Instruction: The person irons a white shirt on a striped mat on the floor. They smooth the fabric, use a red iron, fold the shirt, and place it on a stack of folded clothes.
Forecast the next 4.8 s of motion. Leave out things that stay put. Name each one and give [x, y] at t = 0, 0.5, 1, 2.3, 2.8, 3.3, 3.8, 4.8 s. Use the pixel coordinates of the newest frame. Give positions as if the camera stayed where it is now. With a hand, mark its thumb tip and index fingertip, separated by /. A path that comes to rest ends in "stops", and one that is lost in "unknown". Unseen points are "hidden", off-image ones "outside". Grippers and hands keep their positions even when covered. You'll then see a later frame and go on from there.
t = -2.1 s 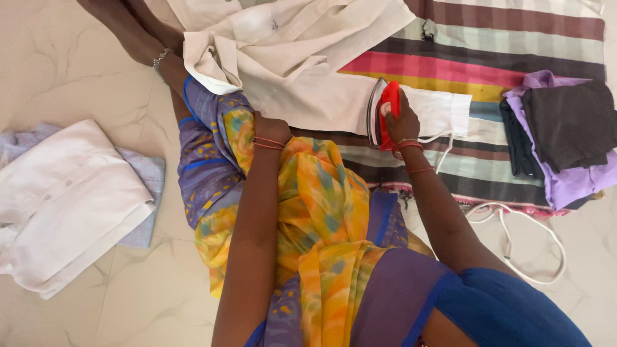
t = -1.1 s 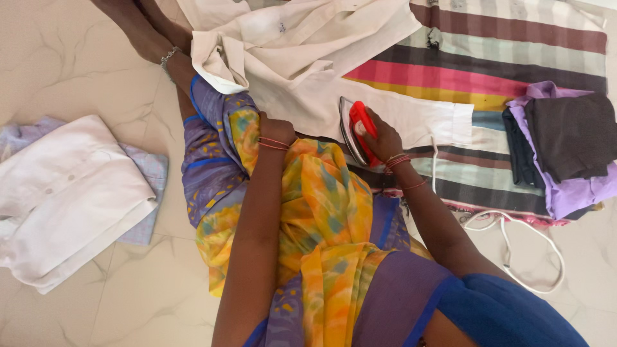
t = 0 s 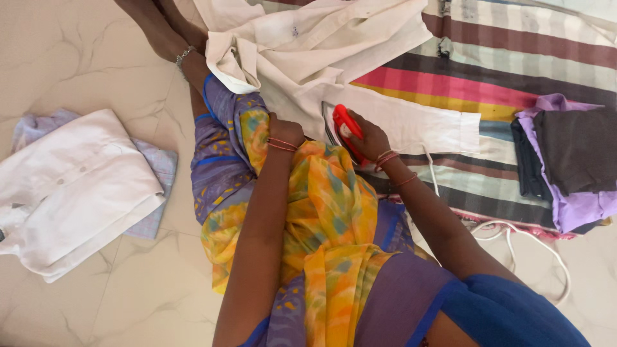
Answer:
red clothes iron: [345, 134] [337, 134] [327, 133] [324, 126] [322, 125] [335, 123] [350, 118] [363, 115]
right hand: [350, 137]/[351, 110] [343, 142]/[340, 117] [333, 143]/[330, 119] [327, 131]/[331, 107] [323, 129]/[325, 104] [337, 134]/[347, 110] [348, 116]/[362, 95] [364, 111]/[380, 92]

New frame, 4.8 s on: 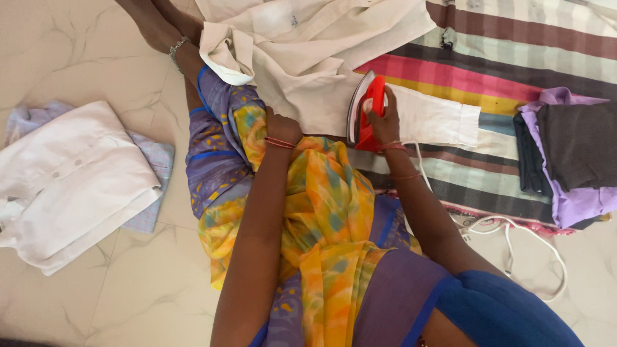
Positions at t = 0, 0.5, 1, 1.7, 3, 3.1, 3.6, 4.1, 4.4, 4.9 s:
red clothes iron: [367, 111] [383, 110] [388, 121] [397, 141] [515, 223] stops
off-white long-sleeved shirt: [313, 55] [312, 55] [315, 57] [315, 56] [320, 59] [321, 61] [308, 47] [305, 44] [307, 48] [305, 44]
left hand: [294, 124]/[291, 129] [294, 126]/[290, 130] [295, 128]/[292, 132] [298, 127]/[294, 132] [300, 130]/[295, 133] [299, 131]/[295, 133] [319, 145]/[293, 96] [306, 121]/[272, 75] [317, 125]/[294, 78] [305, 103]/[282, 70]
right hand: [368, 107]/[384, 88] [386, 101]/[404, 86] [388, 114]/[405, 97] [383, 136]/[402, 115] [434, 169]/[437, 152] [438, 167]/[442, 148] [347, 138]/[356, 92] [349, 106]/[345, 92] [348, 83]/[353, 64] [350, 84]/[350, 72]

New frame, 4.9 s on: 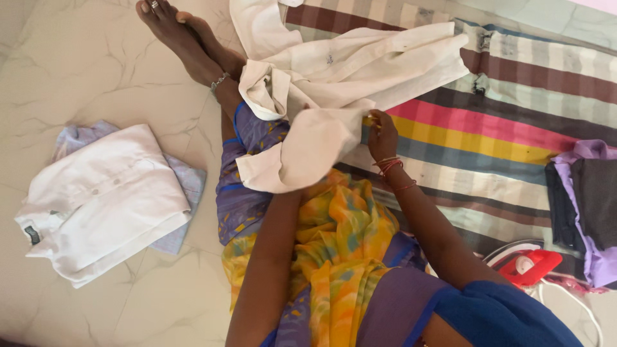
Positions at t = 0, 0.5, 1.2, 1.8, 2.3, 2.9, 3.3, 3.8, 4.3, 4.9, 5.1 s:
off-white long-sleeved shirt: [333, 87] [333, 87] [338, 87] [338, 119] [340, 217] [425, 108] [419, 95] [414, 97] [413, 103] stops
left hand: [330, 140]/[311, 110] [306, 119]/[287, 103] [277, 135]/[266, 124] [210, 147]/[192, 135] [231, 136]/[218, 123] [316, 97]/[311, 93] [323, 126]/[303, 121] [313, 112]/[317, 113] [321, 124]/[320, 114] [325, 141]/[325, 126] [334, 158]/[332, 149]
right hand: [373, 123]/[373, 112] [364, 125]/[373, 113] [372, 109]/[390, 93] [477, 113]/[506, 109] [601, 173]/[614, 183] [611, 81]/[616, 94] [375, 151]/[374, 146] [341, 162]/[347, 154] [322, 156]/[322, 144] [346, 138]/[354, 155] [360, 136]/[378, 143]

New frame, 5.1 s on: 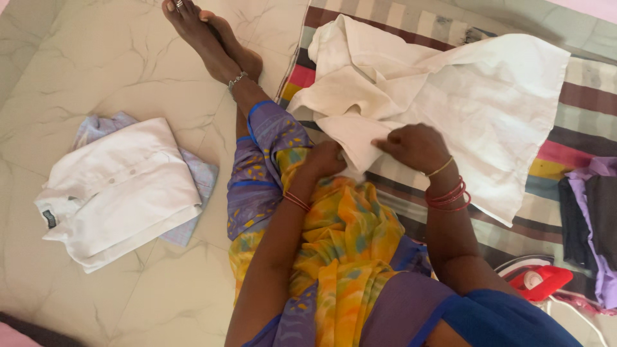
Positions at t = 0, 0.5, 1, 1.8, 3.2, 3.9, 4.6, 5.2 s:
off-white long-sleeved shirt: [432, 108] [434, 108] [440, 104] [443, 105] [435, 111] [444, 88] [439, 122] [438, 103]
left hand: [346, 160]/[344, 150] [341, 166]/[343, 150] [339, 155]/[360, 124] [351, 140]/[348, 136] [313, 153]/[316, 145] [308, 129]/[309, 132] [312, 173]/[312, 171] [343, 85]/[336, 85]
right hand: [373, 138]/[392, 146] [318, 123]/[318, 108] [523, 21]/outside [382, 164]/[398, 143] [557, 214]/[554, 207] outside [569, 230]/[566, 224] [585, 173]/[581, 167]

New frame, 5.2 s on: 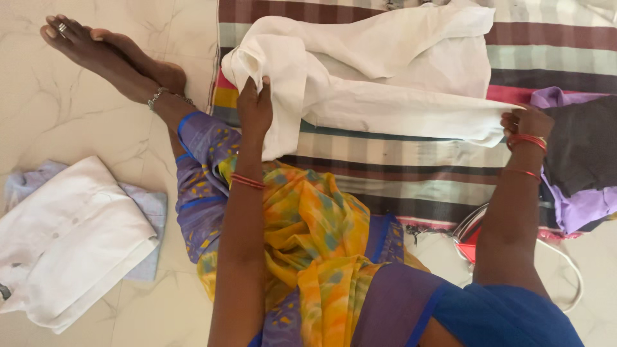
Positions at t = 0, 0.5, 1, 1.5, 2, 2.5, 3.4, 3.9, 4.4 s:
off-white long-sleeved shirt: [366, 77] [364, 73] [366, 76] [365, 75] [372, 71] [364, 71] [364, 71] [364, 82] [364, 91]
left hand: [267, 81]/[262, 82] [256, 107]/[234, 98] [260, 115]/[250, 111] [273, 120]/[275, 109] [280, 124]/[273, 112] [271, 126]/[254, 103] [253, 101]/[247, 104] [254, 121]/[251, 114] [276, 139]/[276, 137]
right hand: [514, 110]/[510, 106] [473, 136]/[500, 133] [510, 121]/[517, 123] [325, 140]/[337, 139] [477, 95]/[467, 88] [431, 140]/[442, 123] [453, 139]/[456, 120] [477, 144]/[477, 130] [453, 164]/[474, 150]

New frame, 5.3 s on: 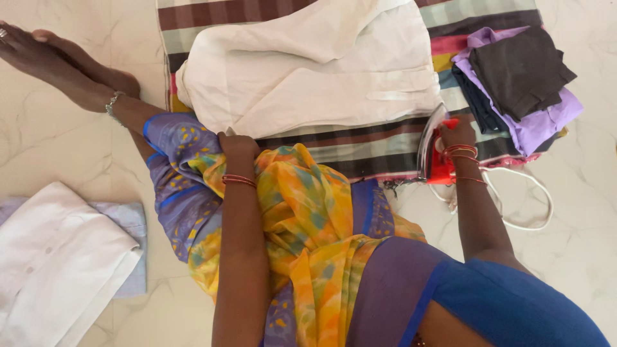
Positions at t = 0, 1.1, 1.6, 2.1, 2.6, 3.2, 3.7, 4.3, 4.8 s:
red clothes iron: [439, 147] [347, 117] [343, 122] [336, 128] [294, 113] [300, 116] [296, 116] [291, 112] [317, 112]
left hand: [260, 148]/[249, 148] [255, 149]/[247, 150] [261, 151]/[241, 137] [255, 146]/[244, 144] [252, 146]/[243, 144] [244, 138]/[241, 139] [243, 137]/[241, 139] [246, 143]/[244, 145] [244, 147]/[241, 149]
right hand: [436, 124]/[450, 117] [354, 101]/[366, 99] [351, 107]/[363, 104] [345, 110]/[356, 107] [305, 92]/[319, 90] [307, 95]/[319, 97] [304, 96]/[311, 105] [305, 88]/[307, 96] [324, 84]/[327, 92]

